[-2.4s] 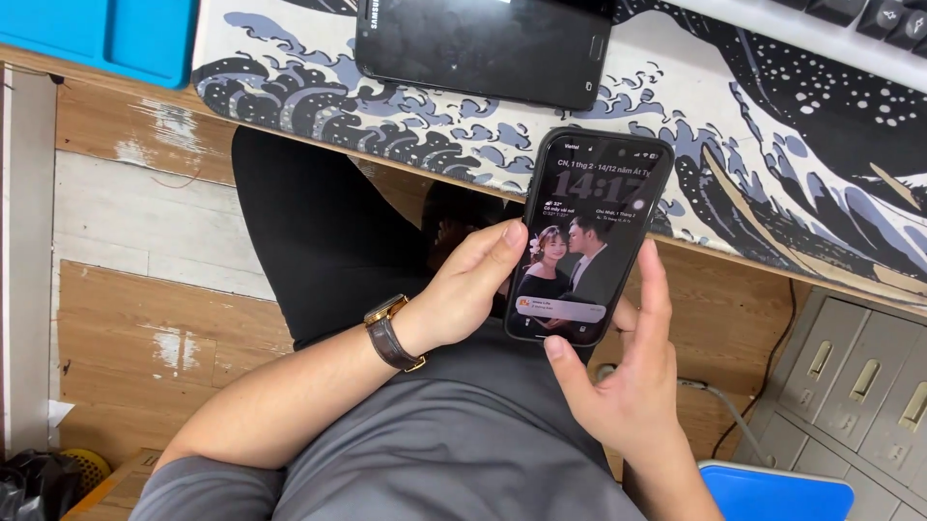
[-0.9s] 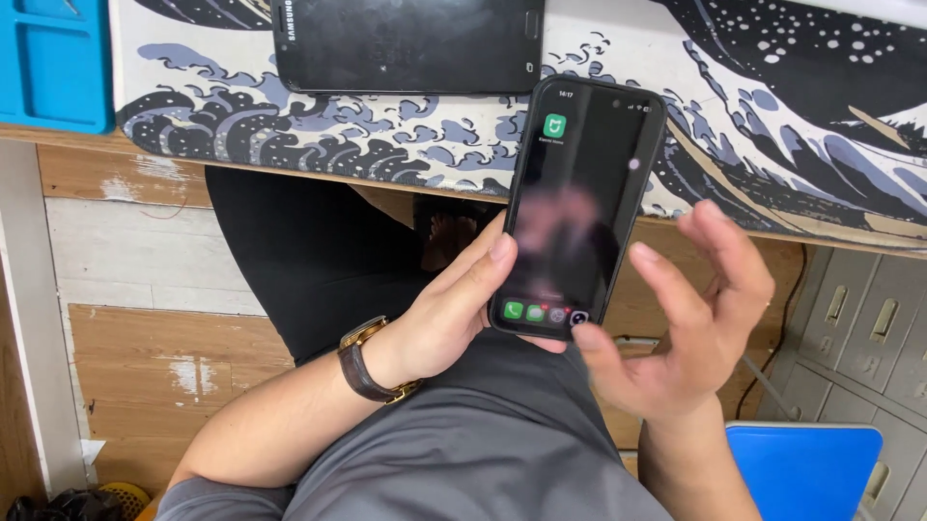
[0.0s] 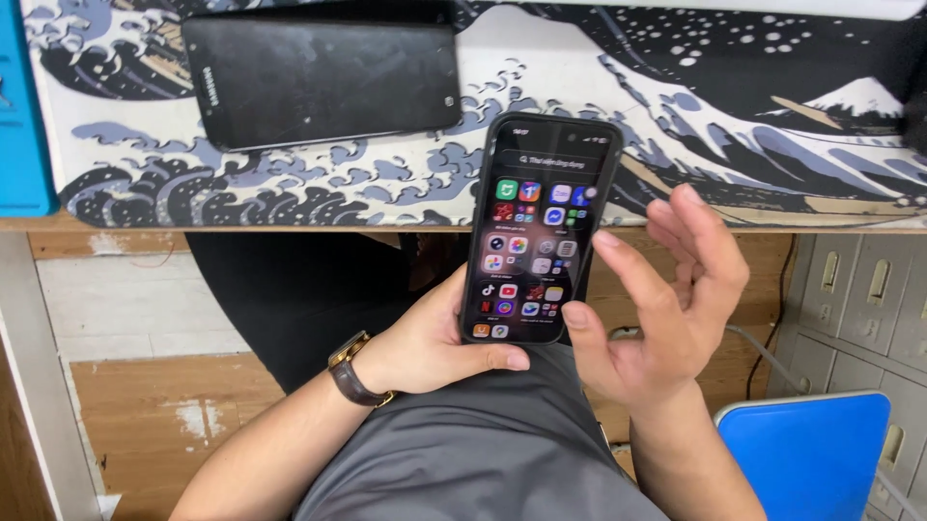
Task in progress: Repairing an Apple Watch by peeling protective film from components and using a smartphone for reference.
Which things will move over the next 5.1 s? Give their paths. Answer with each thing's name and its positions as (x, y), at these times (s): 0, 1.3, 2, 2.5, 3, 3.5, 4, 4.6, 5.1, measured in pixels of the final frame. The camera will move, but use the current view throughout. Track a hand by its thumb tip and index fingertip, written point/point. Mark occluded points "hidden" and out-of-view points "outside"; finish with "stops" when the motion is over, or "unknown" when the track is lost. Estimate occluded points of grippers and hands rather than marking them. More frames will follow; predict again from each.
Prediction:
iPhone in black case: (539, 229) hidden (571, 155) stops
right hand: (579, 304)/(605, 238) (701, 182)/(690, 106) (715, 134)/(695, 122) unknown

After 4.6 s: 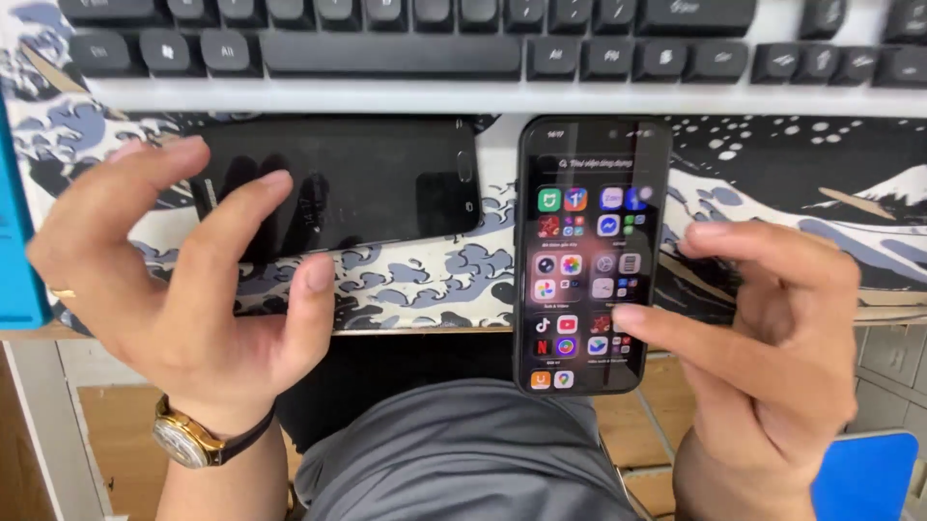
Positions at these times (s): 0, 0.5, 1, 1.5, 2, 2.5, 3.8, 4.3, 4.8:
left hand: (309, 260)/(272, 174) (292, 259)/(263, 179) (260, 266)/(259, 209) (236, 262)/(257, 203) (266, 235)/(265, 171) (340, 302)/(319, 232) (296, 251)/(283, 180) (282, 250)/(284, 193) (282, 242)/(282, 185)
right hand: (699, 305)/(632, 304) (588, 389)/(554, 393) (644, 375)/(662, 266) (692, 285)/(706, 212) (691, 321)/(666, 185) (709, 408)/(676, 234) (710, 247)/(673, 235) (670, 249)/(624, 237) (666, 241)/(586, 228)

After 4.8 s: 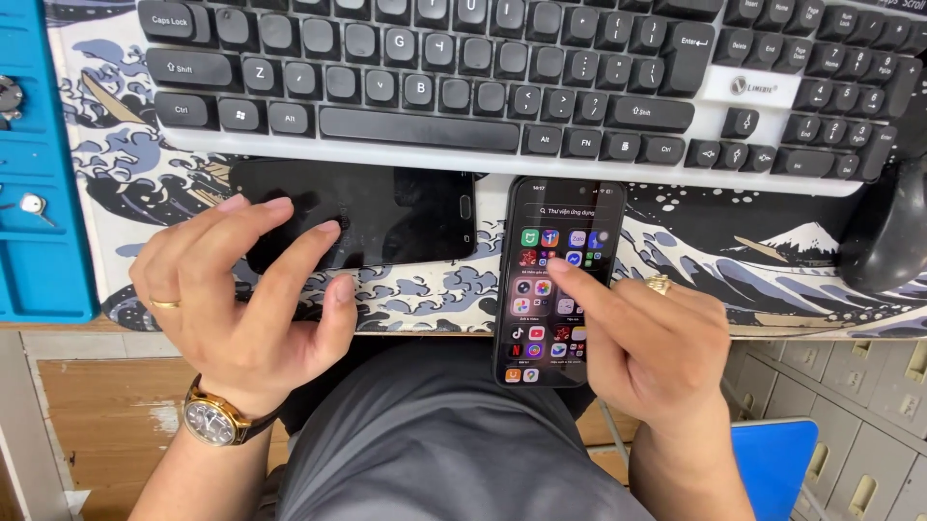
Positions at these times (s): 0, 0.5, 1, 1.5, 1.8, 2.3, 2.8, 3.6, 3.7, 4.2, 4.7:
left hand: (338, 277)/(331, 226) (345, 275)/(333, 229) (345, 276)/(334, 228) (346, 277)/(334, 230) (349, 277)/(336, 231) (504, 385)/(499, 290) (536, 434)/(539, 285) (540, 409)/(520, 277) (541, 396)/(516, 273) (542, 374)/(524, 261) (543, 376)/(525, 258)
right hand: (617, 282)/(560, 269) (626, 286)/(563, 263) (646, 293)/(594, 274) (596, 329)/(547, 326) (639, 321)/(580, 310) (559, 401)/(613, 268) (600, 361)/(615, 281) (624, 314)/(614, 280) (638, 312)/(625, 275) (658, 280)/(621, 269) (603, 313)/(647, 247)

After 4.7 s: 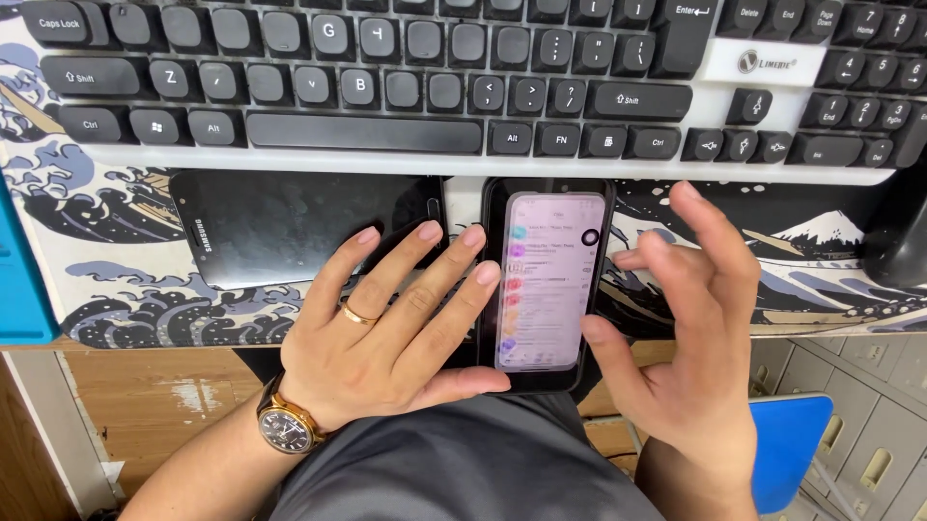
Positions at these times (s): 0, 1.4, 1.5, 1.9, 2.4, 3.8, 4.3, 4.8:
left hand: (514, 395)/(492, 267) (513, 404)/(500, 270) (513, 403)/(500, 269) (516, 400)/(504, 266) (519, 406)/(523, 270) (511, 401)/(497, 291) (519, 400)/(501, 277) (520, 397)/(506, 268)
right hand: (586, 319)/(632, 250) (629, 350)/(599, 308) (635, 342)/(604, 302) (649, 295)/(612, 262) (616, 310)/(583, 269) (628, 317)/(592, 291) (614, 316)/(591, 276) (608, 321)/(579, 285)

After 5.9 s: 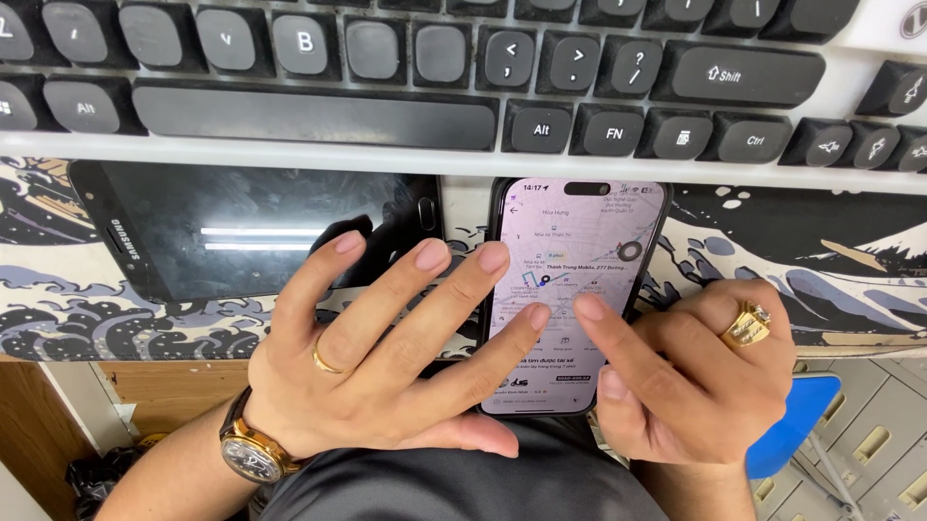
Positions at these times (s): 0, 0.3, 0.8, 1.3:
left hand: (520, 469)/(536, 303) (510, 476)/(513, 323) (506, 479)/(505, 337) (510, 488)/(523, 336)
right hand: (620, 371)/(585, 306) (645, 355)/(615, 298) (638, 354)/(617, 297) (627, 357)/(581, 311)

